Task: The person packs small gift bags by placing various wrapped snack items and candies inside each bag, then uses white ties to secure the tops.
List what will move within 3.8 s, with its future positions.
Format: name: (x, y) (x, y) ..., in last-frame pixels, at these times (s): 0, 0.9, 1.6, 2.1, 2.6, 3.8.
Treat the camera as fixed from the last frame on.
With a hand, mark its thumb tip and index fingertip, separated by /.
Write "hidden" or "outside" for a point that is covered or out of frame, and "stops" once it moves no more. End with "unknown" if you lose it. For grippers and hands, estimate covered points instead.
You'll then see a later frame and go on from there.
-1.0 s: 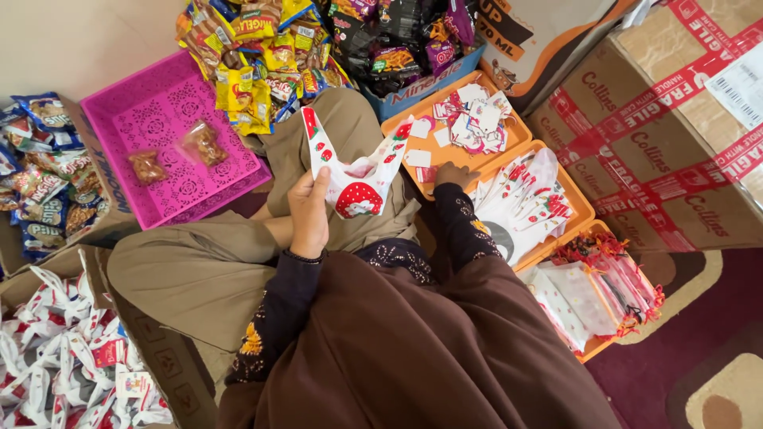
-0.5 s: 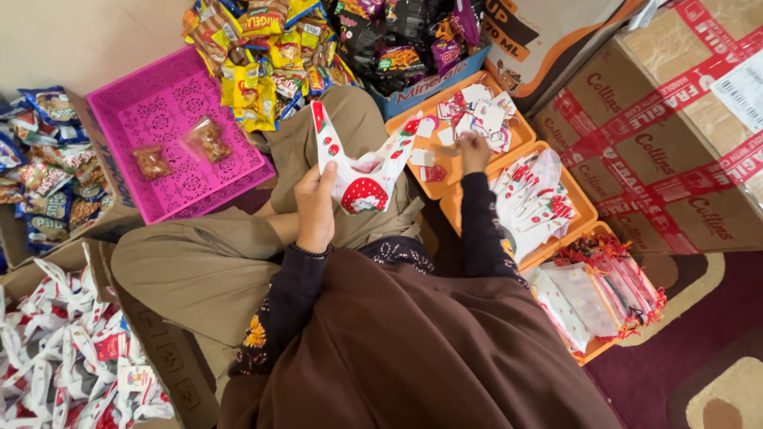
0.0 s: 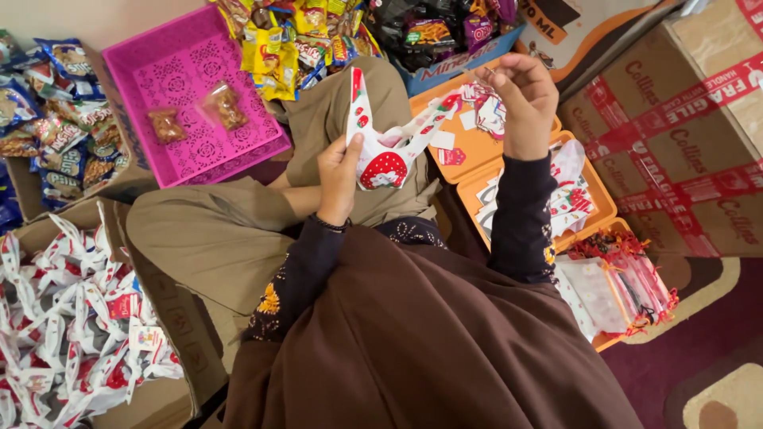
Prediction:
white strawberry-print gift bag: (383, 164) (385, 167) (390, 162) (398, 163) (380, 175) (366, 137)
small paper gift tag: (482, 79) (463, 96) hidden hidden hidden hidden
left hand: (358, 141)/(369, 142) (359, 144)/(372, 139) (379, 139)/(392, 144) (406, 171)/(400, 149) (384, 154)/(390, 138) (306, 118)/(298, 94)
right hand: (498, 79)/(504, 62) (464, 106)/(480, 71) (415, 122)/(421, 108) (413, 123)/(408, 107) (399, 161)/(390, 155) (406, 142)/(396, 121)

